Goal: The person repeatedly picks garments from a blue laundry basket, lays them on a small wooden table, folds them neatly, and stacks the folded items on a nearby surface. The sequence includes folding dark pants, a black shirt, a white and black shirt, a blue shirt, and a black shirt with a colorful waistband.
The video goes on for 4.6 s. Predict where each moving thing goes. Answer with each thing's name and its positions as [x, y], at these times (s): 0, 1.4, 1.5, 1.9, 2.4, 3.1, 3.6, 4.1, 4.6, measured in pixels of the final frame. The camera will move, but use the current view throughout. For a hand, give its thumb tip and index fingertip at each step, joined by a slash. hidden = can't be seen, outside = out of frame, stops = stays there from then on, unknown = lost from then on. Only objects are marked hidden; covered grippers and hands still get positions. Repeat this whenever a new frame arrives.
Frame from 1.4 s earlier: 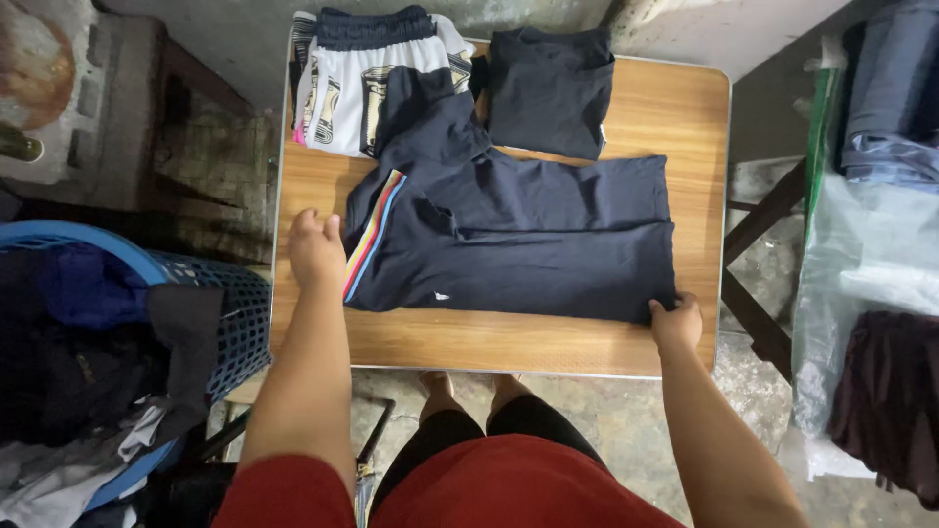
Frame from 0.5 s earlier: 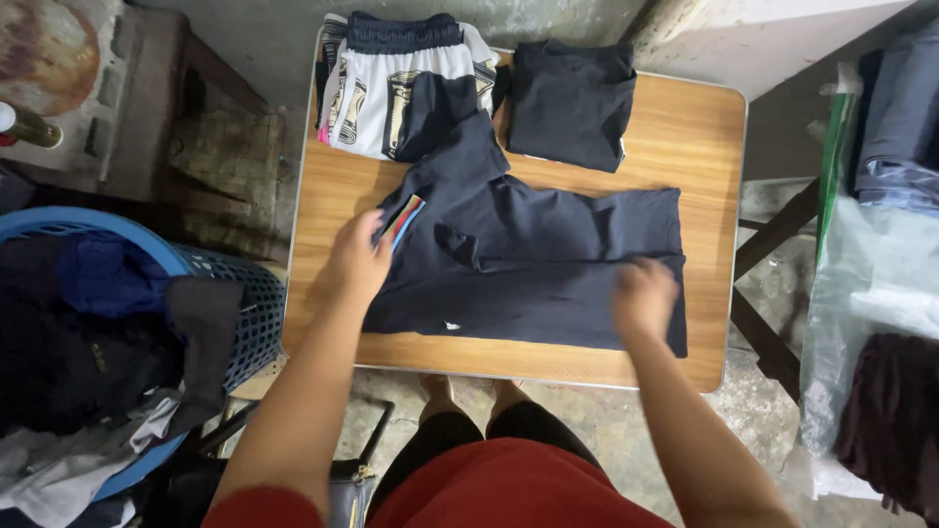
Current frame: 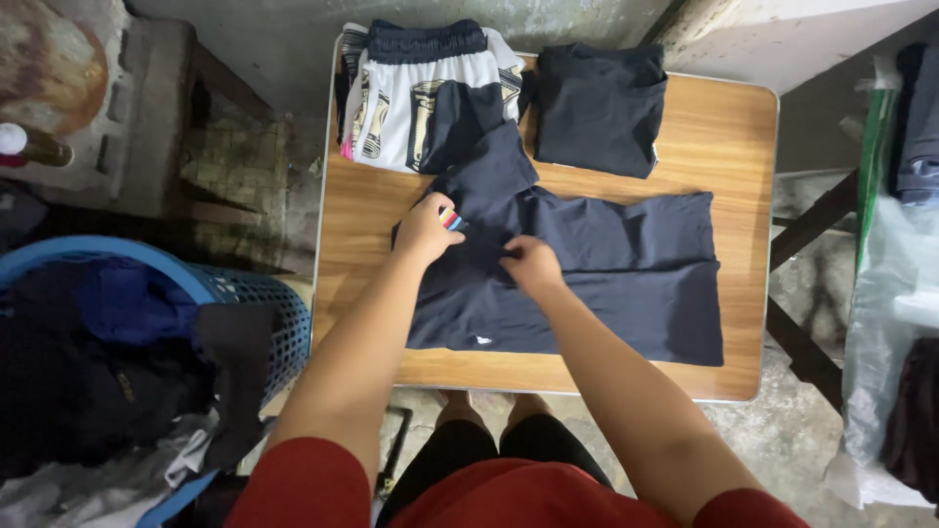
navy shirt with rainbow stripe: [558, 271] [554, 268] [564, 273] [562, 275] [555, 285] [554, 312] [549, 306] [550, 313] [547, 263]
left hand: [461, 237]/[449, 206] [472, 183]/[448, 150] [478, 185]/[448, 147] [466, 186]/[458, 173] [430, 209]/[438, 184] [435, 316]/[431, 303] [442, 312]/[444, 294] [433, 290]/[442, 270] [437, 153]/[444, 146]
right hand: [501, 262]/[508, 249] [681, 247]/[679, 226] [689, 235]/[689, 212] [681, 227]/[677, 205] [734, 287]/[728, 275] [502, 327]/[513, 297] [666, 333]/[660, 311] [693, 318]/[691, 310] [701, 209]/[686, 205]

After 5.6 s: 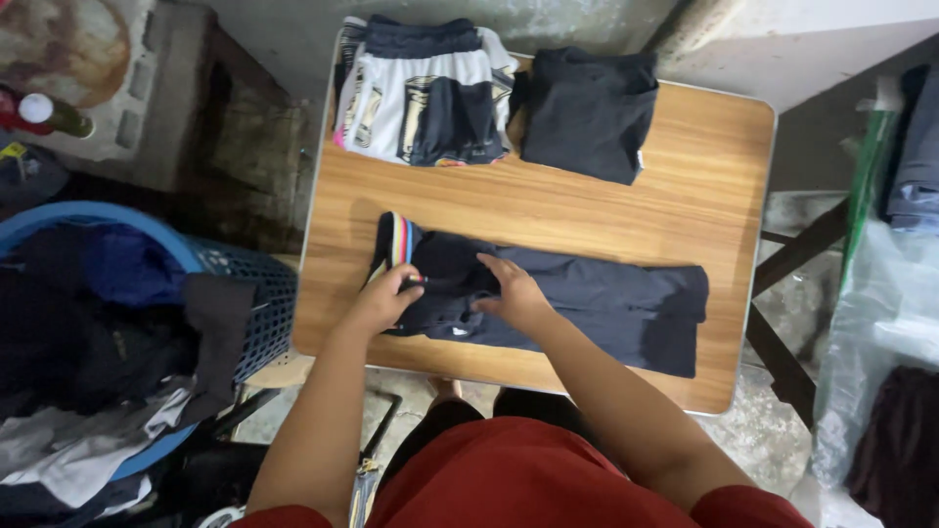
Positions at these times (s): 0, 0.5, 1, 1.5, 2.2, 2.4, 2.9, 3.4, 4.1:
navy shirt with rainbow stripe: [550, 299] [546, 304] [541, 304] [533, 297] [543, 299] [546, 302] [548, 300] [522, 296] [487, 293]
left hand: [420, 296]/[417, 287] [418, 255]/[398, 251] [385, 222]/[369, 218] [444, 287]/[439, 244] [462, 302]/[459, 258] [463, 302]/[461, 258] [463, 304]/[462, 256] [469, 306]/[468, 255] [473, 321]/[473, 277]
right hand: [477, 307]/[481, 255] [485, 277]/[495, 266] [439, 317]/[442, 275] [543, 291]/[562, 258] [683, 305]/[710, 316] [693, 313]/[714, 312] [692, 324]/[685, 298] [647, 342]/[659, 280] [509, 328]/[505, 283]

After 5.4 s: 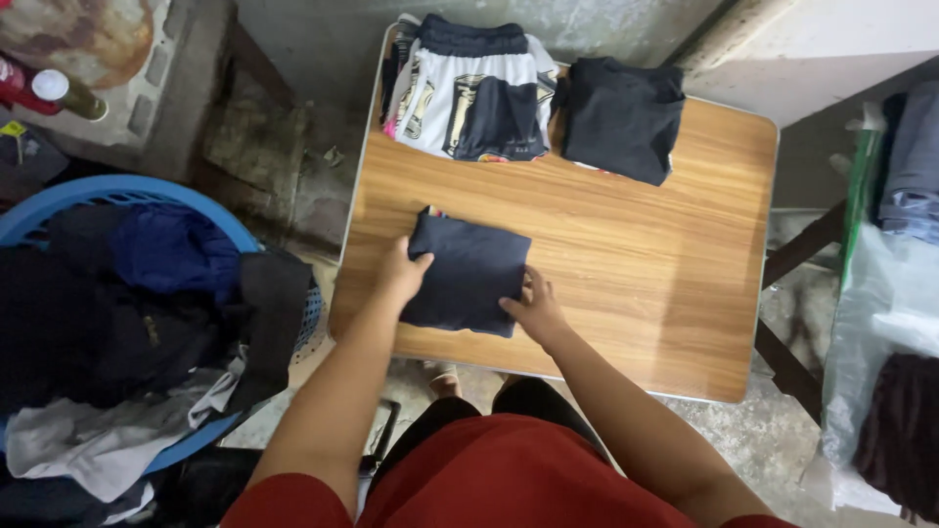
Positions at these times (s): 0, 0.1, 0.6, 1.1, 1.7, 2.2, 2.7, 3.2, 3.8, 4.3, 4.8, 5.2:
navy shirt with rainbow stripe: [468, 274] [471, 272] [505, 267] [532, 277] [527, 288] [690, 89] [655, 105] [659, 168] [731, 322] [865, 447] outside outside
left hand: [430, 255]/[407, 236] [437, 252]/[401, 218] [454, 257]/[455, 245] [499, 267]/[505, 254] [499, 259]/[482, 242] [653, 80]/[614, 41] [613, 111]/[576, 100] [611, 181]/[606, 195] [685, 314]/[676, 271] [809, 409]/[805, 369] outside outside
right hand: [500, 299]/[527, 264] [505, 286]/[537, 264] [524, 267]/[526, 247] [531, 350]/[516, 329] [544, 286]/[568, 276] [707, 103]/[749, 71] [675, 119]/[675, 132] [669, 186]/[651, 190] [732, 346]/[723, 322] [851, 467]/[841, 433] outside outside

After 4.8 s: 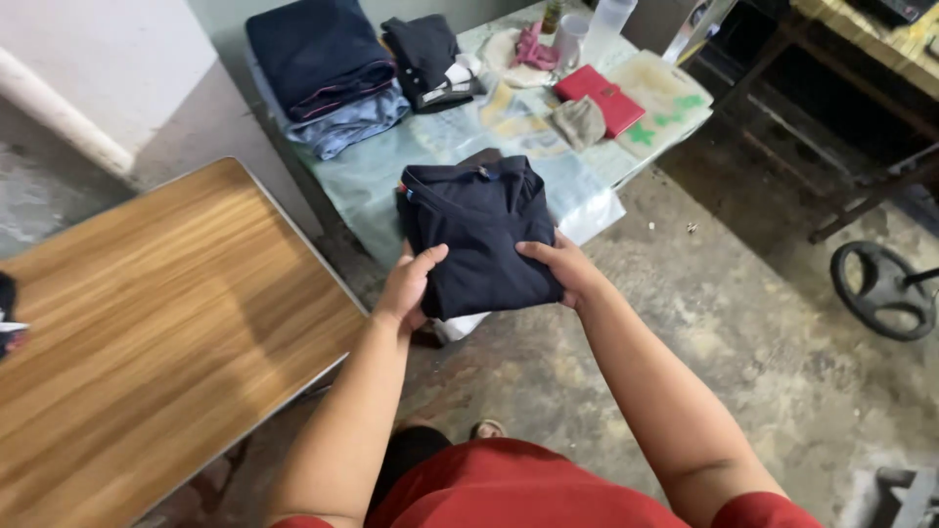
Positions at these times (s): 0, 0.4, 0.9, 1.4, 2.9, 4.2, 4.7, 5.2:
navy shirt with rainbow stripe: [480, 238] [506, 154] [502, 23] outside outside hidden hidden hidden
left hand: [445, 244]/[442, 214] [474, 166]/[470, 146] [472, 48]/[458, 41] outside [246, 357]/[203, 362] outside outside outside
right hand: [520, 246]/[515, 225] [543, 170]/[534, 164] [532, 40]/[524, 41] outside [309, 220]/[289, 175] outside outside outside

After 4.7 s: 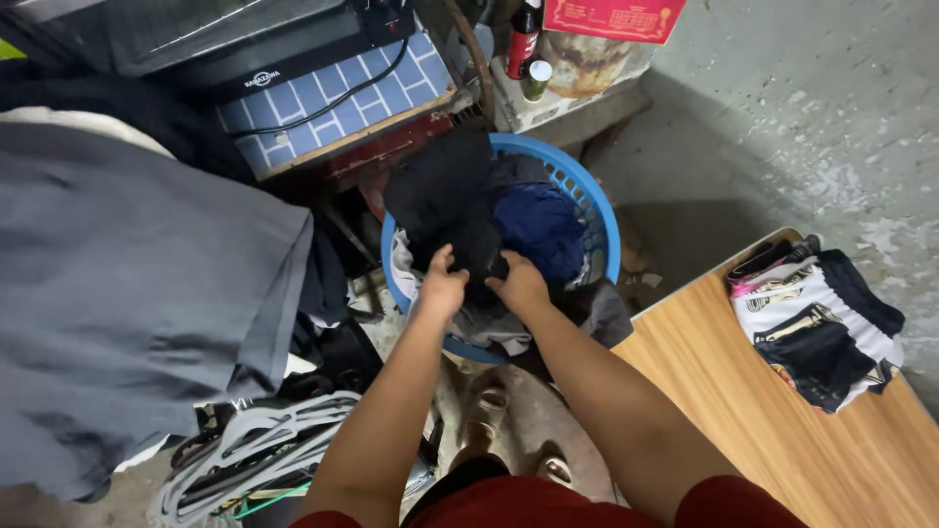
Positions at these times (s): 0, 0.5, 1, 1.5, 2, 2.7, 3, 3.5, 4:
black T-shirt with sleeve lettering: [469, 249] [489, 292] [515, 290] [785, 324] outside outside outside outside outside
left hand: [465, 270]/[447, 243] [493, 286]/[495, 252] [530, 250]/[521, 229] [580, 264]/[593, 211] [917, 414]/outside outside/[739, 518] outside outside/[777, 520] [813, 443]/[828, 437]
right hand: [488, 282]/[501, 252] [506, 272]/[509, 268] [574, 245]/[570, 233] outside unknown

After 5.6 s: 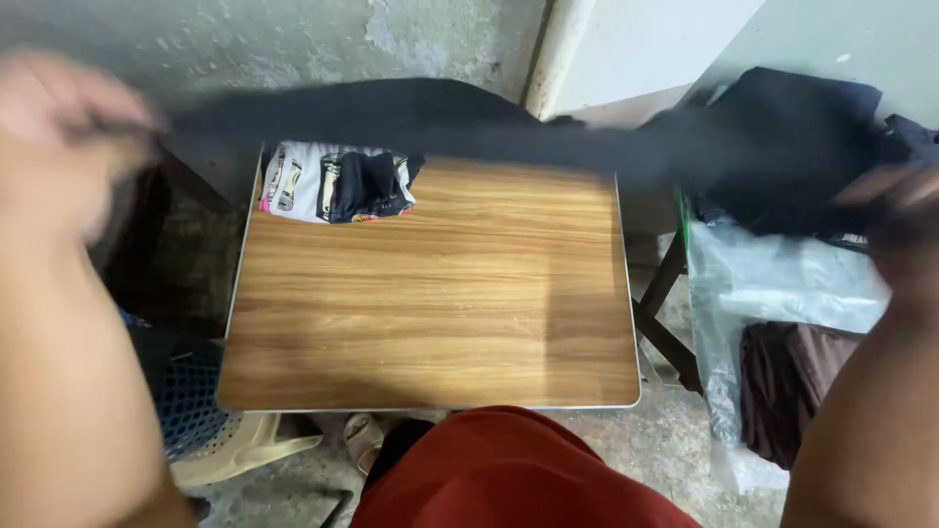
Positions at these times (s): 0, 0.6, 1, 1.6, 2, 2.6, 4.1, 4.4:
black T-shirt with sleeve lettering: [491, 135] [463, 278] [469, 296] [462, 270] [463, 269] [460, 280] [470, 277] [466, 273]
left hand: [152, 143]/[140, 113] [296, 380]/[313, 375] [297, 395]/[306, 387] [316, 292]/[309, 275] [322, 319]/[283, 313] [312, 321]/[290, 306] [542, 277]/[537, 249] [541, 295]/[559, 291]
right hand: [921, 197]/[885, 219] [612, 393]/[602, 388] [640, 391]/[628, 387] [586, 242]/[597, 227] [607, 322]/[635, 306] [625, 339]/[630, 328] [591, 251]/[583, 228] [596, 323]/[592, 313]

